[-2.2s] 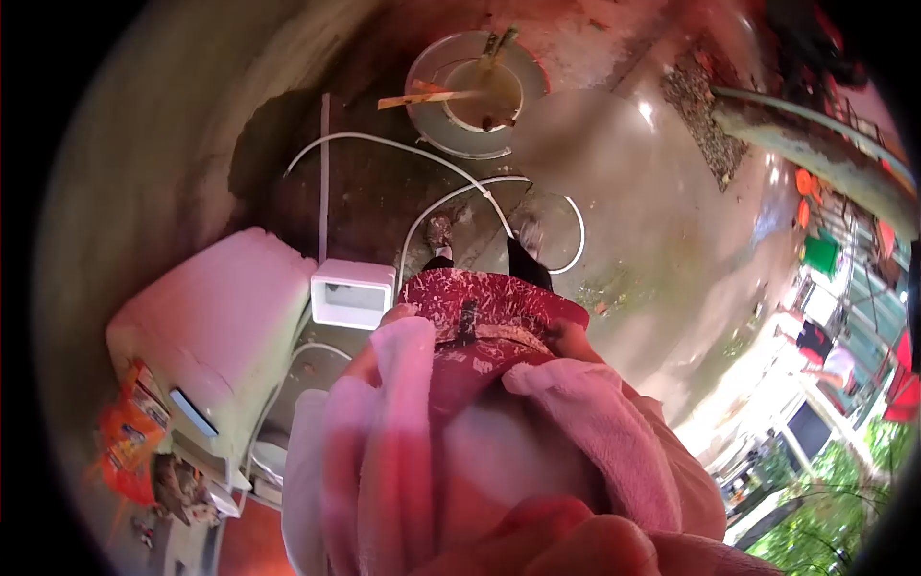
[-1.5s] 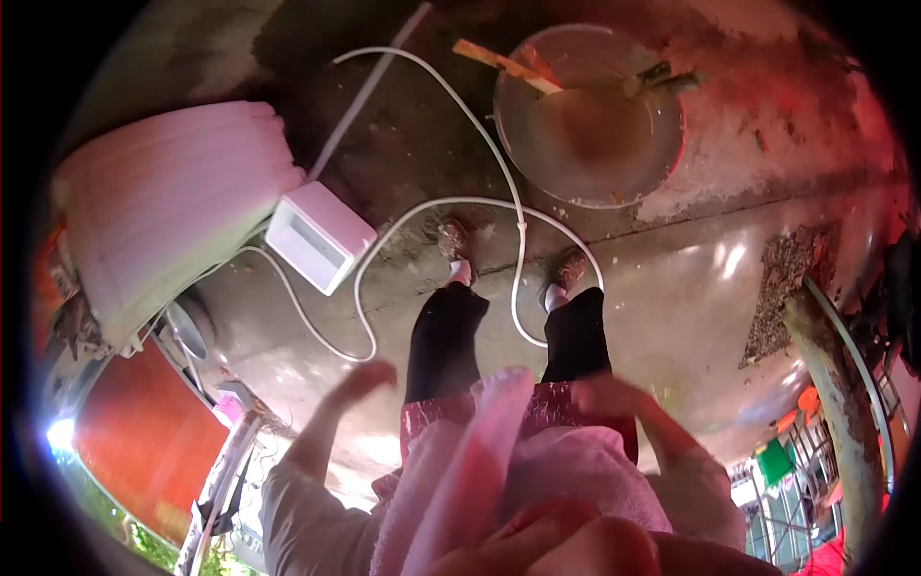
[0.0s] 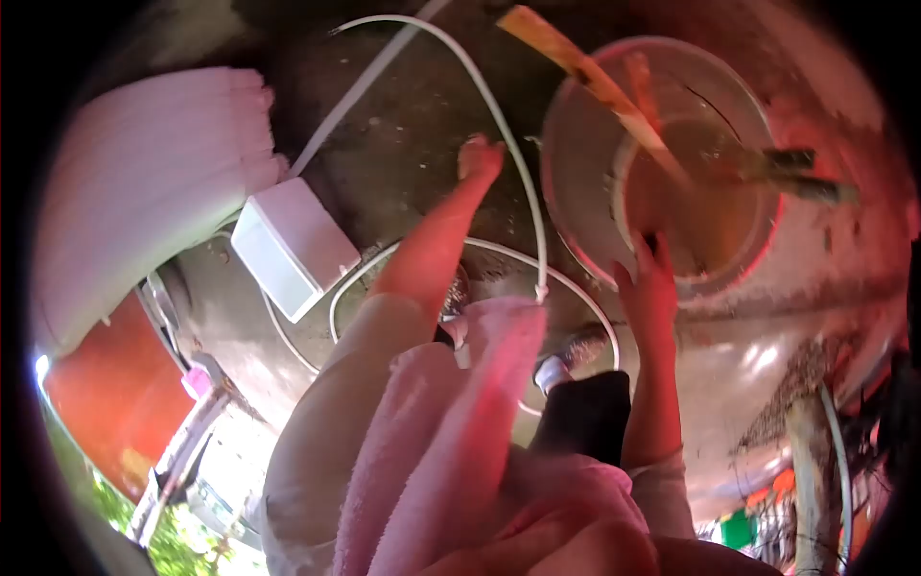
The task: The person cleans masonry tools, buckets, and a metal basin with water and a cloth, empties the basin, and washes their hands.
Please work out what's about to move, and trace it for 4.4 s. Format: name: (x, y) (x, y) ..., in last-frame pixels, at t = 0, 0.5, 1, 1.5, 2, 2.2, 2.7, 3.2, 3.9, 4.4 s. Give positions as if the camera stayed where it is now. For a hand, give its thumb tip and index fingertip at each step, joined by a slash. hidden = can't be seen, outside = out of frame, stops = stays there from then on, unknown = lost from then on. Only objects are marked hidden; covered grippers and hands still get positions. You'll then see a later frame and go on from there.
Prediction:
white water hose: (507, 137) (488, 107) (483, 179) (759, 330) (760, 350) (745, 326) (734, 288) (753, 286) (737, 299) (737, 299)
black-handled metal scraper: (651, 242) (651, 242) (651, 242) (651, 242) (651, 242) (651, 242) (651, 242) (641, 236) (661, 249) (676, 301)
short reddish wooden slat: hidden hidden hidden (673, 388) (673, 388) (673, 388) (673, 388) (673, 388) (673, 388) (651, 327)
left hand: (503, 146)/(482, 147) (501, 120)/(490, 115) (499, 223)/(496, 208) (636, 365)/(653, 346) (639, 343)/(663, 327) (632, 346)/(657, 337) (620, 308)/(646, 312) (643, 246)/(636, 217) (662, 268)/(658, 249) (655, 277)/(645, 288)
right hand: (619, 263)/(638, 227) (618, 266)/(631, 225) (487, 211)/(522, 132) (750, 391)/(774, 358) (767, 352)/(772, 339) (749, 326)/(752, 314) (736, 247)/(764, 245) (742, 271)/(769, 273) (686, 254)/(703, 237) (682, 330)/(691, 290)

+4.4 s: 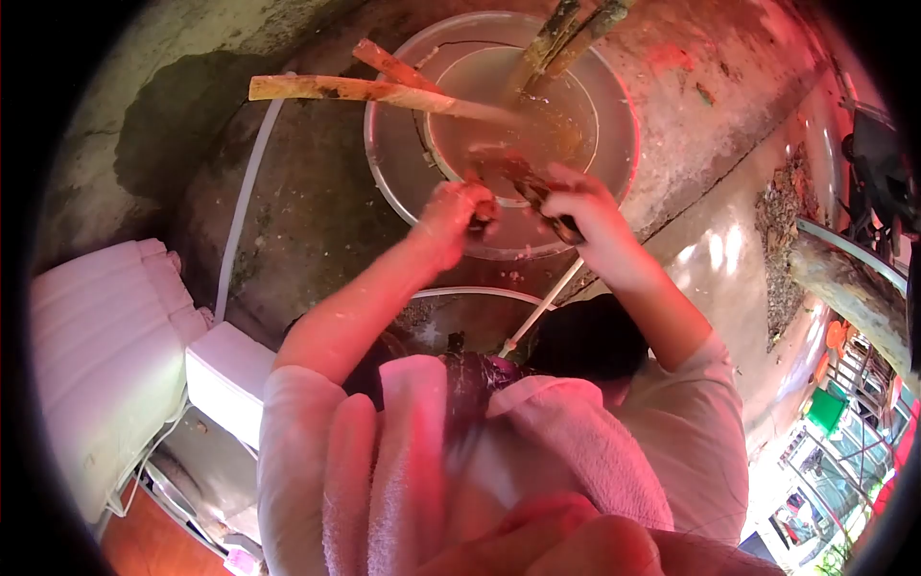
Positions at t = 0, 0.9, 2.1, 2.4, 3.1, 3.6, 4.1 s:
black-handled metal scraper: (535, 194) (625, 135) (432, 99) (496, 6) (573, 16) hidden hidden
long orange wooden slat: (377, 91) (335, 116) (382, 3) (453, 21) (452, 64) (454, 19) (474, 30)
short reddish wooden slat: (479, 206) (459, 201) stops
left hand: (492, 186)/(494, 205) (177, 275)/(169, 271) (364, 121)/(362, 105) (430, 138)/(424, 119) (384, 220)/(371, 197) (402, 149)/(387, 140) (427, 170)/(412, 163)
right hand: (552, 208)/(539, 173) (603, 189)/(601, 167) (469, 158)/(465, 118) (502, 40)/(511, 7) (579, 27)/(577, 12) (532, 49)/(537, 22) (541, 50)/(552, 26)

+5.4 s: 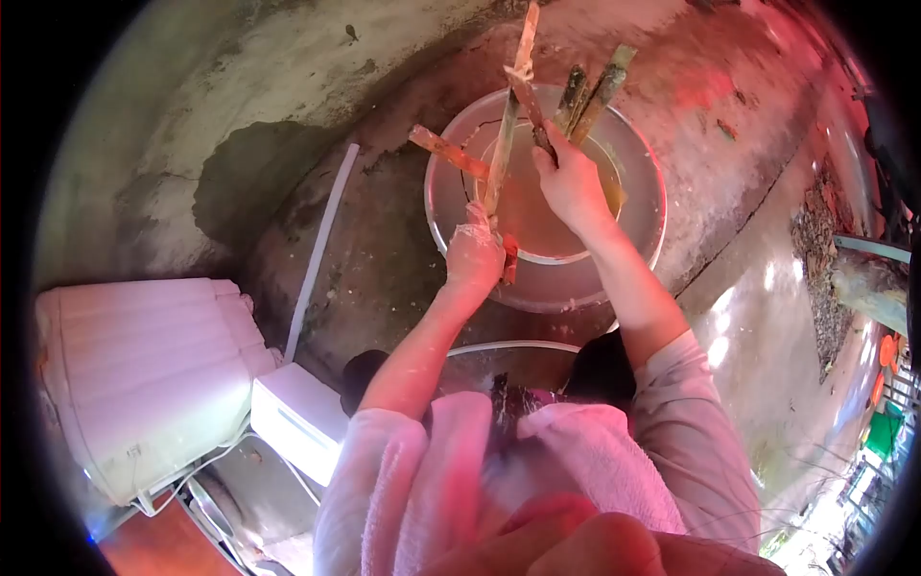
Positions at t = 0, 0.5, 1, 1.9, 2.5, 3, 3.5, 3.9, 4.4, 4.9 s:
white plastic bucket: (550, 192) (550, 192) (550, 192) (550, 192) (576, 207) (622, 232) (695, 289) (655, 278) (623, 250) (610, 236)
black-handled metal scraper: (534, 115) (514, 158) (619, 118) (636, 209) (635, 206) (695, 223) (798, 306) (758, 267) (703, 200) (673, 186)
long orange wooden slat: (509, 115) (488, 116) (361, 187) hidden hidden hidden (423, 262) stops
reddish-orange wooden slat: (452, 154) (452, 154) (452, 154) (452, 154) (452, 154) (471, 143) (608, 172) (558, 186) (548, 223) (552, 241)
short reddish wooden slat: (509, 259) (509, 259) (509, 259) (509, 259) (509, 259) (531, 286) (610, 308) (542, 220) hidden hidden
long stained wooden slat: (602, 95) (602, 95) (602, 95) (602, 95) (602, 95) (656, 98) (733, 158) (602, 173) (595, 230) (592, 255)
dark stained wooden slat: (568, 101) (568, 101) (568, 101) (568, 101) (568, 101) (677, 141) (725, 196) (565, 165) hidden hidden
narrow stained wooden slat: (581, 105) (581, 105) (581, 105) (581, 105) (581, 105) (676, 148) (732, 205) (581, 167) hidden hidden
left hand: (477, 224)/(464, 197) (456, 226)/(438, 214) (324, 340)/(318, 337) (475, 185)/(475, 190) (485, 190)/(488, 184) (507, 183)/(508, 174) (600, 191)/(624, 208) (574, 226)/(596, 217) (563, 255)/(581, 245) (600, 297)/(606, 296)
right hand: (531, 162)/(538, 137) (530, 192)/(532, 162) (612, 145)/(625, 129) (620, 204)/(620, 206) (624, 215)/(623, 211) (687, 233)/(685, 225) (779, 311)/(774, 306) (735, 277)/(734, 275) (676, 229)/(684, 225) (648, 234)/(660, 217)

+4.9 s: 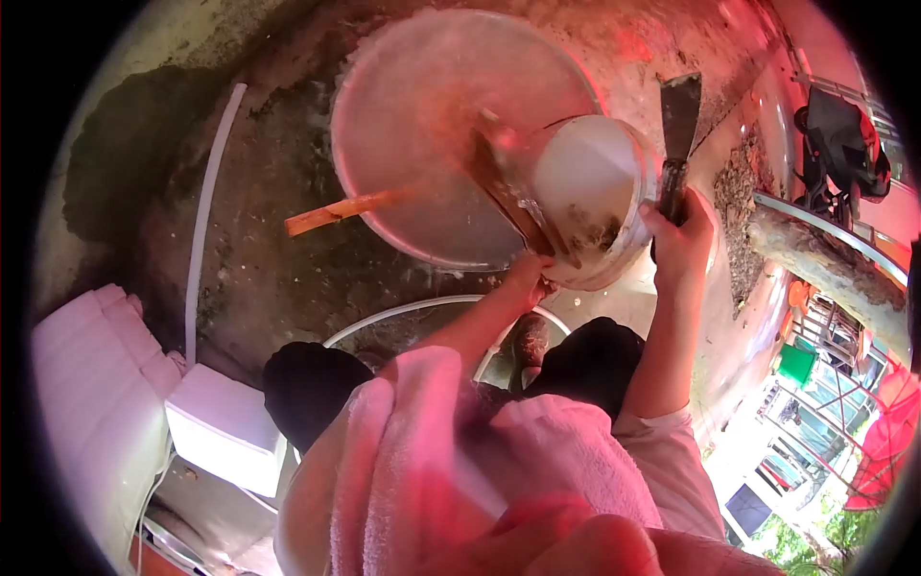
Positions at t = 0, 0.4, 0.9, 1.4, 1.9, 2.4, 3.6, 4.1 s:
white plastic bucket: (604, 204) (667, 194) (745, 208) (759, 213) (453, 23) (359, 69) (350, 120) (350, 123)
black-handled metal scraper: (675, 158) (721, 149) (786, 175) (850, 239) (704, 136) (631, 229) (630, 214) (630, 214)
reddish-orange wooden slat: (504, 194) (507, 193) (525, 251) stops
long stained wooden slat: (525, 202) (548, 179) (573, 147) (562, 176) stops
steel wool scrubber: (593, 229) (602, 177) hidden hidden hidden hidden hidden hidden
left hand: (553, 256)/(558, 253) (598, 239)/(609, 229) (600, 246)/(607, 229) (599, 187)/(601, 166) (328, 105)/(319, 67) (246, 169)/(240, 151) (255, 216)/(247, 201) (266, 227)/(252, 214)
right hand: (647, 207)/(659, 190) (675, 212)/(705, 187) (710, 253)/(758, 227) (756, 296)/(795, 271) (685, 183)/(688, 173) (642, 200)/(657, 191) (493, 138)/(493, 127) (472, 118)/(474, 109)

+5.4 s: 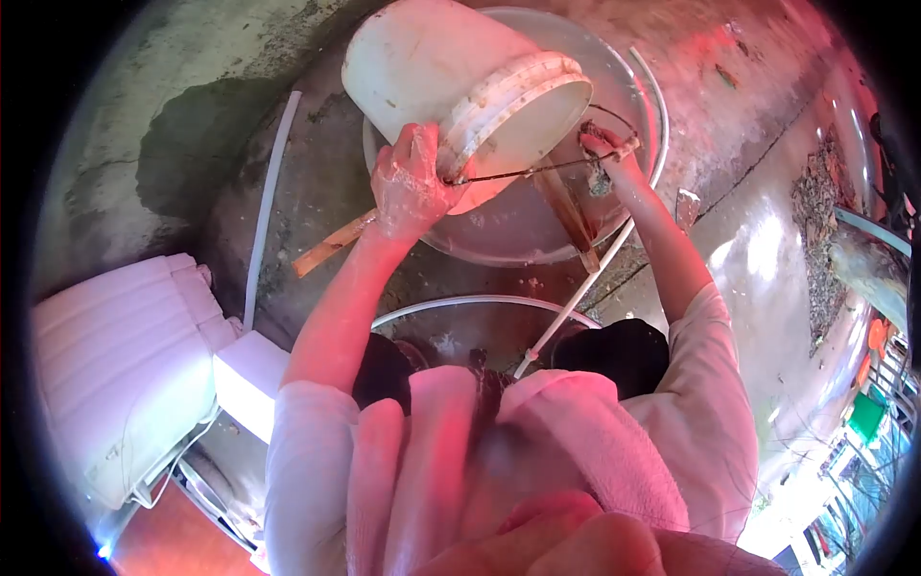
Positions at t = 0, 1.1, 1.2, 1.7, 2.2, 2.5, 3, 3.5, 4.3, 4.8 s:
white plastic bucket: (463, 94) (469, 91) (471, 93) (472, 82) (500, 71) (511, 71) (526, 64) (531, 78) (517, 79) (514, 114)
steel wool scrubber: (597, 161) (470, 156) (524, 128) (509, 121) (475, 129) (535, 109) (562, 106) (562, 108) (487, 130) (512, 47)
left hand: (466, 157)/(437, 132) (409, 131)/(385, 127) (424, 131)/(397, 121) (455, 123)/(409, 92) (450, 137)/(433, 141) (471, 126)/(431, 116) (453, 113)/(427, 101) (483, 109)/(442, 88) (476, 125)/(437, 124) (420, 114)/(401, 100)
right hand: (587, 140)/(585, 134) (478, 173)/(480, 159) (535, 150)/(533, 136) (508, 141)/(513, 118) (473, 148)/(475, 133) (528, 126)/(535, 116) (558, 126)/(562, 118) (555, 133)/(561, 117) (485, 145)/(483, 135) (521, 69)/(521, 64)

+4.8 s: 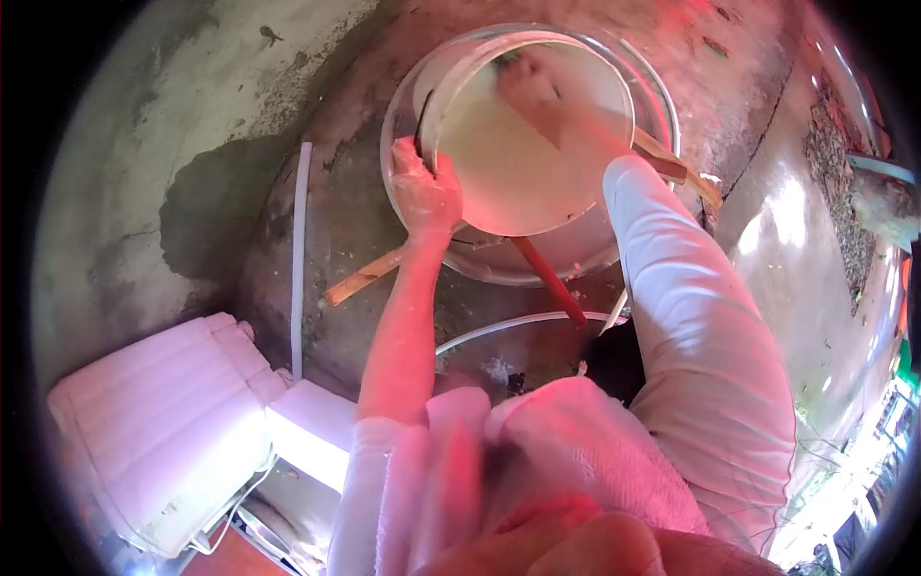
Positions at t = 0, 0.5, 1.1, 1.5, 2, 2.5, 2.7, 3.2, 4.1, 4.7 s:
white plastic bucket: (527, 132) (510, 117) (486, 86) (416, 59) (242, 114) (262, 306) (318, 318) stops
long orange wooden slat: (371, 272) (371, 272) (371, 272) (371, 272) (371, 272) (371, 272) (371, 272) (401, 249) (377, 191) (433, 202)
reddish-orange wooden slat: (550, 279) (550, 279) (550, 279) (550, 279) (550, 279) (550, 279) (550, 279) (498, 277) (561, 86) (612, 141)
steel wool scrubber: (508, 65) (530, 78) (578, 111) (595, 143) (569, 165) (561, 190) (558, 202) (510, 228) (615, 129) (631, 130)
left hand: (437, 150)/(414, 139) (413, 159)/(397, 159) (433, 136)/(406, 116) (361, 106)/(353, 81) (147, 182)/(124, 191) (242, 362)/(243, 358) (292, 366)/(297, 370) (382, 257)/(385, 245) (372, 256)/(379, 272) (438, 227)/(421, 212)
right hand: (522, 85)/(522, 80) (508, 96)/(512, 92) (583, 113)/(594, 103) (599, 141)/(608, 132) (576, 170)/(581, 158) (562, 185)/(563, 168) (553, 195)/(547, 173) (508, 246)/(504, 218) (608, 125)/(610, 123) (611, 144)/(612, 124)

